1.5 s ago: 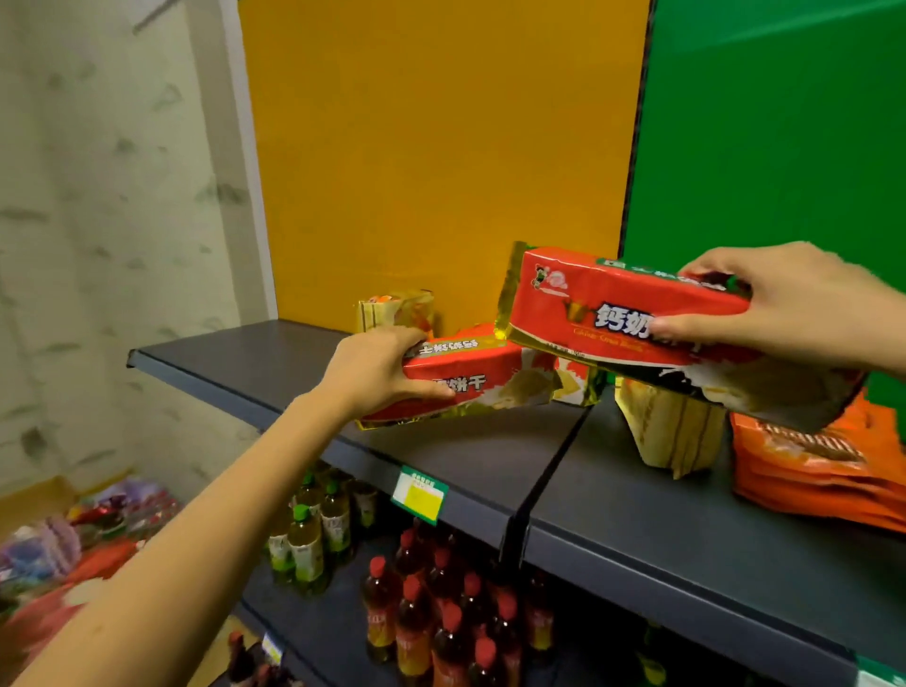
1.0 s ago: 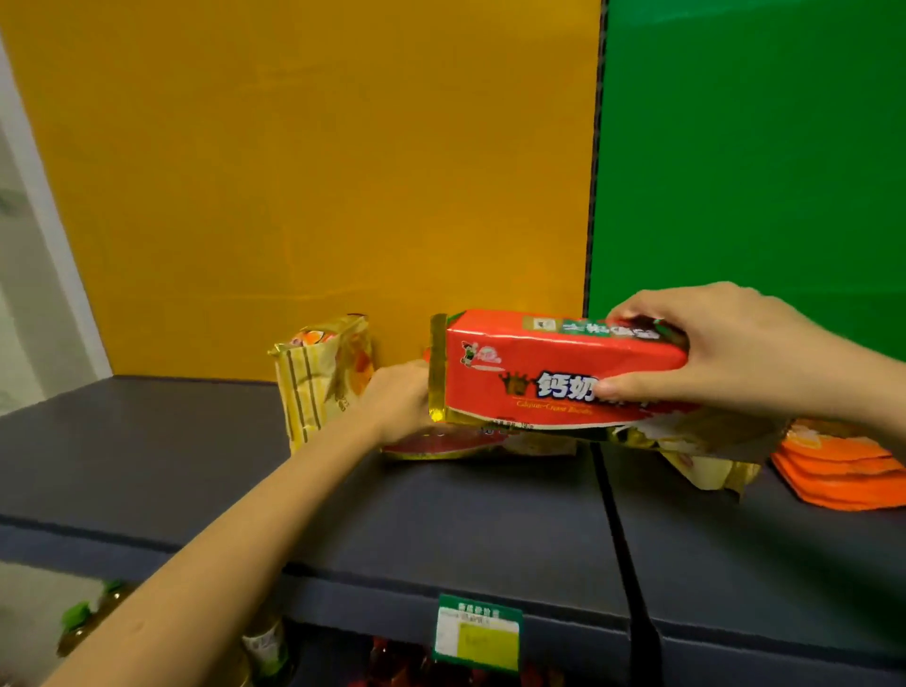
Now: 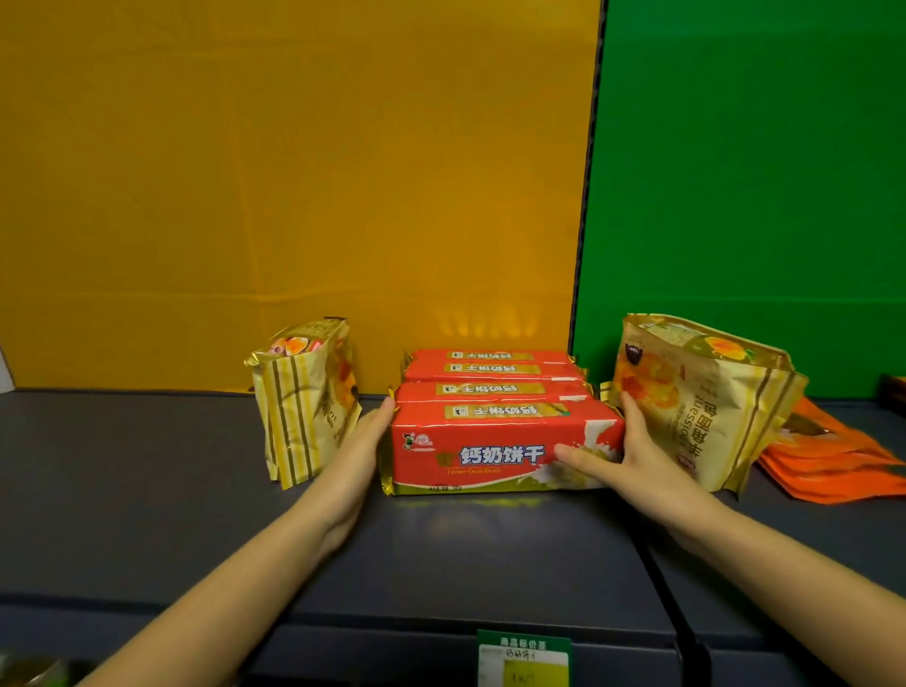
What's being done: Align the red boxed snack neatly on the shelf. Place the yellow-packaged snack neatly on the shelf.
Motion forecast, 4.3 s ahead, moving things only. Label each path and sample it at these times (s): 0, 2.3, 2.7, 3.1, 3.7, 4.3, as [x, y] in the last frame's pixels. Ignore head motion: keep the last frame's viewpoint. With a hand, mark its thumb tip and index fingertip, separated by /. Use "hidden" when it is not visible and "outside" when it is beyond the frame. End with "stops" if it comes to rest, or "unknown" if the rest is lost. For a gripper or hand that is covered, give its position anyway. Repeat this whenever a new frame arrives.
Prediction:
red biscuit pack: [503, 449] [657, 487] hidden hidden hidden hidden
yellow croissant bag: [307, 399] [876, 347] outside outside outside outside
yellow croissant bag: [701, 401] outside hidden hidden hidden outside
left hand: [401, 394]/[419, 402] [896, 337]/[844, 286] outside unknown
right hand: [552, 449]/[607, 376] outside unknown

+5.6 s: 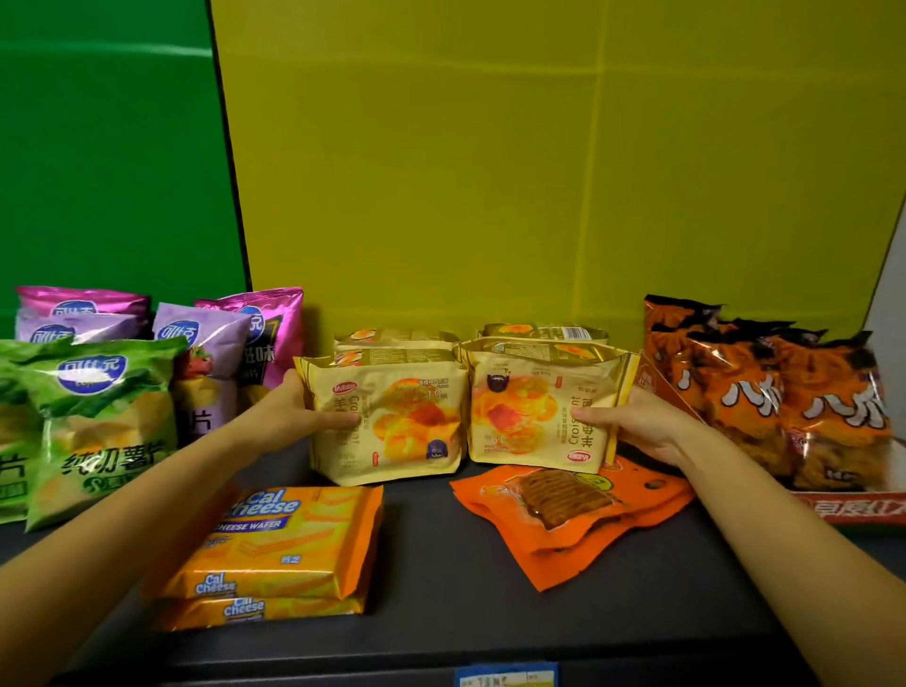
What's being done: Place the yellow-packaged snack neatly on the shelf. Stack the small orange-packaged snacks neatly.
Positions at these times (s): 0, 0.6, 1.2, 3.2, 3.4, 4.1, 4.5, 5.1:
orange snack stick packet: [566, 535] [566, 535] [566, 535] hidden hidden outside outside outside
orange snack stick packet: [566, 499] [566, 499] [575, 502] hidden hidden outside outside outside
left hand: [348, 426]/[354, 391] [380, 417]/[359, 399] [511, 485]/[482, 477] unknown
right hand: [570, 418]/[562, 390] [648, 511]/[663, 561] [617, 498]/[645, 515] unknown

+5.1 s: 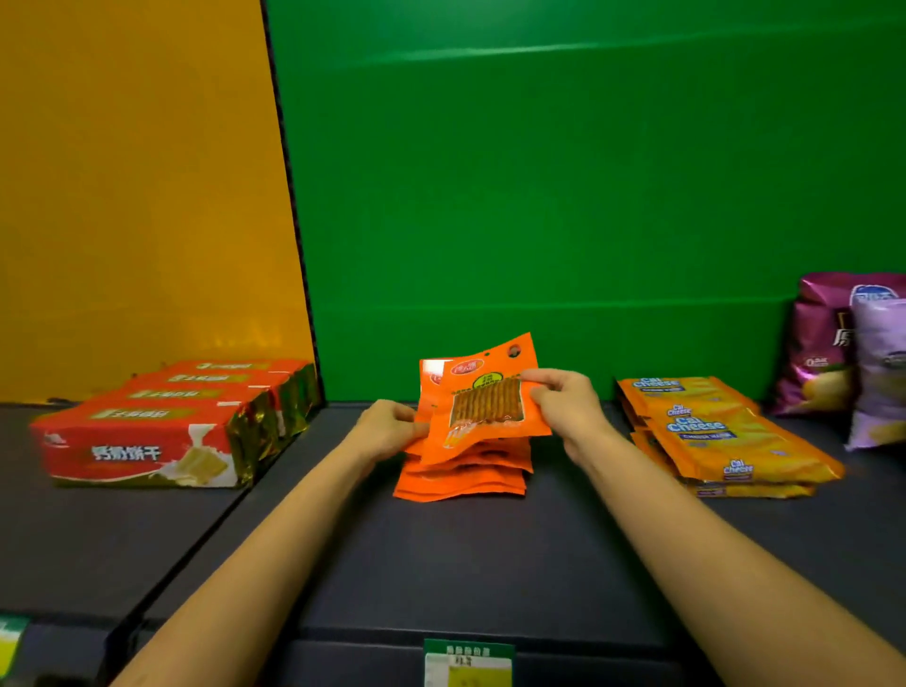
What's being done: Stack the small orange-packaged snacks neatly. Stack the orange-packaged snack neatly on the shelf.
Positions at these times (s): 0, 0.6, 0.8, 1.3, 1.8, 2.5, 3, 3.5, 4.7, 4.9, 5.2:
orange snack stick packet: [442, 404] [466, 426] stops
orange snack stick packet: [484, 402] [467, 414] stops
left hand: [438, 431]/[435, 438] [431, 407]/[448, 420] [437, 412]/[455, 413] [422, 416]/[444, 417] [428, 419]/[416, 388] [822, 496]/[784, 489] outside outside outside outside outside
right hand: [535, 391]/[518, 375] [506, 403]/[505, 414] [504, 405]/[486, 416] [504, 413]/[494, 416] [509, 423]/[507, 419] outside outside outside outside outside outside

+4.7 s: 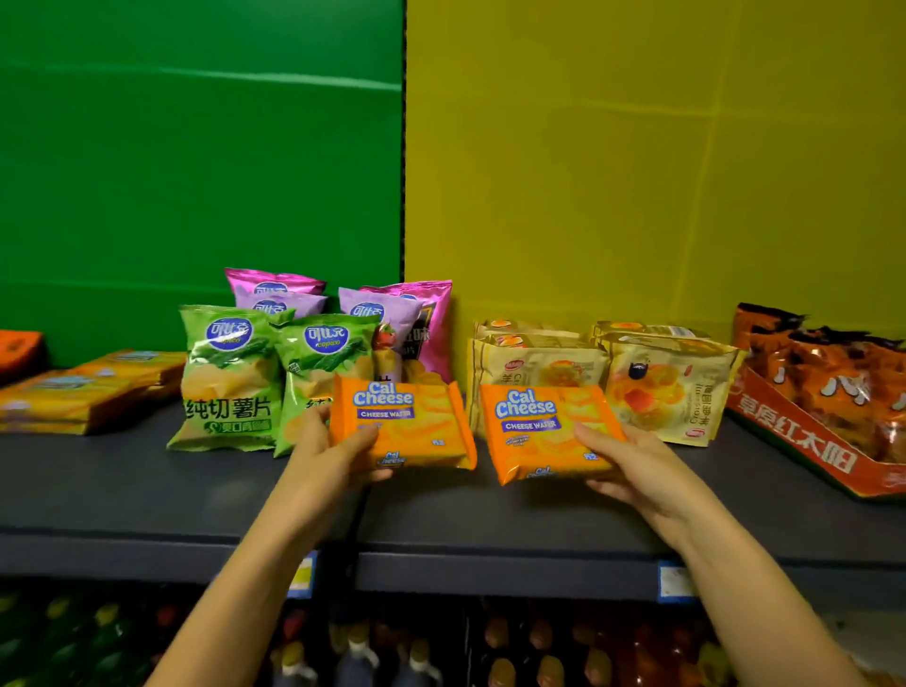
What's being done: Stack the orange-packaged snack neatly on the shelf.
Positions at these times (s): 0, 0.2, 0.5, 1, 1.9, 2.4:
orange Cal Cheese wafer pack: [403, 424] [231, 432] outside outside [45, 378] [87, 382]
orange Cal Cheese wafer pack: [552, 431] [467, 412] [293, 415] [69, 371] [151, 345] [104, 342]
left hand: [373, 425]/[357, 404] [196, 442]/[170, 419] outside outside outside/[24, 364] [53, 336]/[76, 350]
right hand: [573, 420]/[571, 416] [490, 403]/[486, 396] [318, 404]/[313, 396] [81, 363]/[91, 351] [151, 331]/[195, 337] [134, 339]/[98, 358]

